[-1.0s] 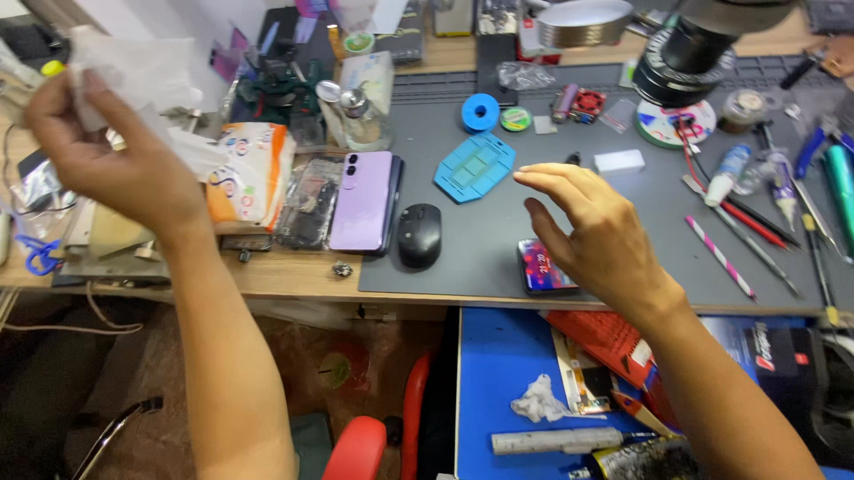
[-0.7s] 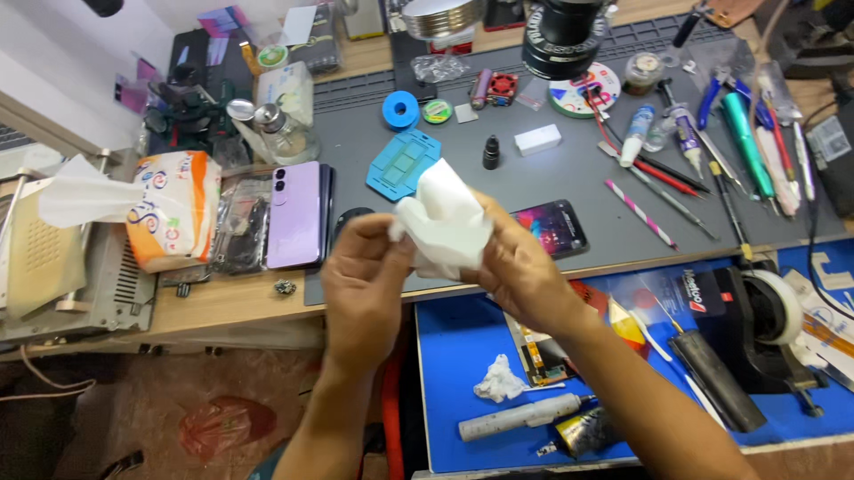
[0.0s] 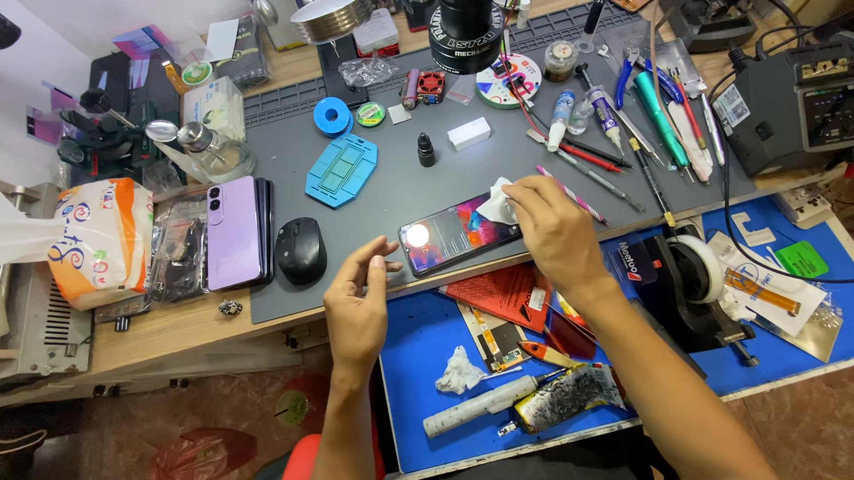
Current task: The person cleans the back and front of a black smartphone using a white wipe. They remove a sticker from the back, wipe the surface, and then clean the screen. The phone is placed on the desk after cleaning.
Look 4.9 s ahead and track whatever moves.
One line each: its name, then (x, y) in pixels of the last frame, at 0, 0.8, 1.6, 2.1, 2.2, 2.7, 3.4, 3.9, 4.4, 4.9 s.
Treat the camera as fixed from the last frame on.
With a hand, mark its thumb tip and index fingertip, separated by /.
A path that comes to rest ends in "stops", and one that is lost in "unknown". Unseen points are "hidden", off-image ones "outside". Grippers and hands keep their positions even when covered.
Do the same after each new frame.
white tissue wipe: (498, 203) (432, 209) (400, 230) (445, 211) (447, 204) (502, 190) (490, 218) (488, 215) (535, 195) (536, 181)
left hand: (379, 259)/(387, 237) (379, 263)/(374, 224) (342, 266)/(334, 235) (337, 268)/(330, 238) (343, 264)/(336, 235) (364, 263)/(366, 235) (422, 273)/(427, 264) (422, 274)/(428, 265) (421, 274)/(427, 263) (417, 281)/(380, 222)
right hand: (511, 198)/(504, 193) (419, 245)/(429, 215) (387, 296)/(399, 238) (435, 270)/(449, 216) (424, 267)/(446, 211) (506, 222)/(506, 195) (516, 231)/(494, 229) (513, 228)/(493, 235) (553, 209)/(540, 211) (557, 192)/(543, 192)

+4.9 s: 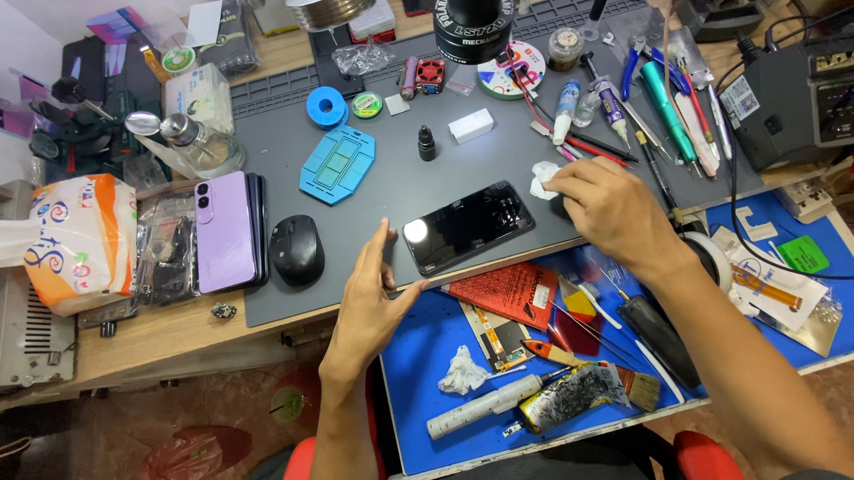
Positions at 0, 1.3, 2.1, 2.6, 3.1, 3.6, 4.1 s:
white tissue wipe: (544, 180) (400, 236) (427, 210) (440, 223) (452, 236) (466, 216) (537, 164)
left hand: (423, 284)/(384, 223) (415, 287)/(374, 221) (420, 287)/(377, 221) (419, 285)/(378, 222) (418, 284)/(377, 222) (405, 273)/(378, 222) (401, 269)/(384, 225)
right hand: (566, 191)/(551, 191) (410, 266)/(402, 261) (436, 229)/(428, 233) (448, 246)/(437, 252) (479, 248)/(465, 252) (477, 233)/(469, 242) (557, 177)/(545, 176)

